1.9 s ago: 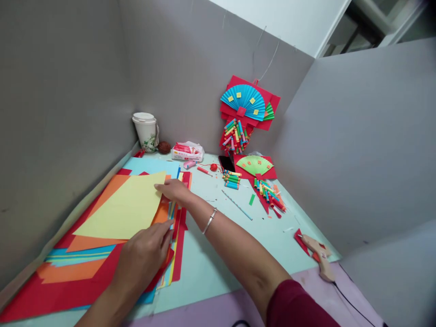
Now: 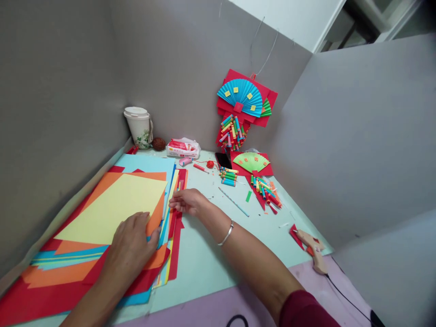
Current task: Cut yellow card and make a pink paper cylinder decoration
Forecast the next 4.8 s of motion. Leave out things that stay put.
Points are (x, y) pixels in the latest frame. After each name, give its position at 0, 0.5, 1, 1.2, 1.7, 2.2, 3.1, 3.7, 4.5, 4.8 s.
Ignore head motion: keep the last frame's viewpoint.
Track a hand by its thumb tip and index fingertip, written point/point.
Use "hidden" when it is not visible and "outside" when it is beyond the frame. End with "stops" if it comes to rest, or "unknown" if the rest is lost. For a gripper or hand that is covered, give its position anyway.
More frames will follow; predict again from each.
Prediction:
pale yellow card sheet: hidden hidden hidden hidden hidden hidden (143, 212) (148, 204) (166, 183) (182, 189)
sheaf of orange, blue and yellow sheets: (119, 215) (119, 215) (119, 215) (121, 210) (128, 204) (124, 207) (114, 195) (111, 196) (108, 197) (114, 195)
left hand: (156, 225)/(151, 215) (156, 225)/(150, 214) (160, 224)/(150, 213) (162, 223)/(152, 212) (146, 218)/(139, 207) (152, 223)/(146, 208) (98, 214)/(98, 217) (90, 216)/(95, 218) (85, 215)/(89, 212) (97, 215)/(102, 216)
right hand: (174, 194)/(172, 200) (170, 193)/(169, 198) (165, 196)/(167, 201) (162, 191)/(165, 198) (157, 188)/(161, 195) (160, 196)/(162, 195) (160, 205)/(170, 204) (172, 196)/(173, 203) (195, 168)/(190, 176) (212, 179)/(209, 184)

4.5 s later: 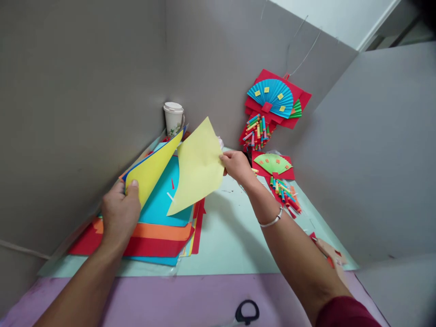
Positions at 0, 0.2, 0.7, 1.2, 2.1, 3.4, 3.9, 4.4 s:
pale yellow card sheet: (198, 167) (210, 174) (236, 233) (228, 246) stops
sheaf of orange, blue and yellow sheets: (151, 173) (156, 172) (161, 176) (159, 175) (157, 176) (159, 175) stops
small red paper scrap: (173, 183) (173, 183) (173, 183) (173, 183) hidden hidden hidden (181, 191)
left hand: (137, 183)/(137, 182) (145, 185)/(146, 187) (155, 188)/(153, 189) (152, 186)/(153, 190) (149, 187)/(150, 191) (150, 186)/(148, 190) unknown
right hand: (223, 158)/(218, 164) (237, 169)/(233, 175) (264, 220)/(258, 226) (209, 214)/(211, 195) (177, 200)/(173, 194) (173, 191)/(173, 191) (173, 187)/(172, 189) (179, 187)/(182, 188)

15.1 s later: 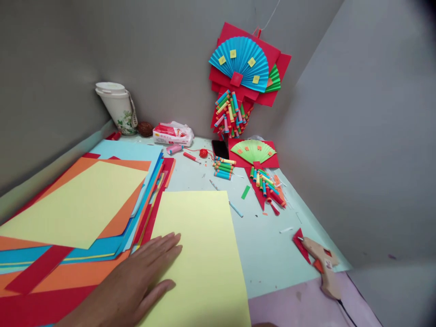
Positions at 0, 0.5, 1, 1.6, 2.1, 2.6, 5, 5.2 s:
thin orange paper strip: hidden hidden hidden hidden (214, 155) (214, 203) (104, 303) (119, 284)
left hand: (169, 285)/(183, 250) (169, 285)/(183, 252) (167, 282)/(182, 252) (167, 282)/(182, 252) (168, 280)/(181, 252) (173, 281)/(186, 252) (133, 244)/(152, 239) (136, 243)/(152, 232)

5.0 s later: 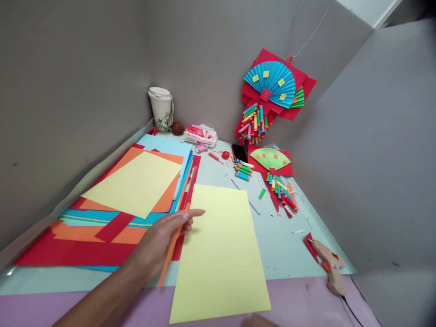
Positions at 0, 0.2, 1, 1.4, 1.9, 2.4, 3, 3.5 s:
thin orange paper strip: (172, 250) (181, 239) (196, 236) (186, 242) (189, 247) (183, 250) (181, 252) (181, 254)
left hand: (189, 213)/(199, 213) (193, 212)/(199, 208) (193, 216)/(190, 214) (190, 213)/(191, 213) (192, 216)/(192, 216) (194, 218)/(194, 218) stops

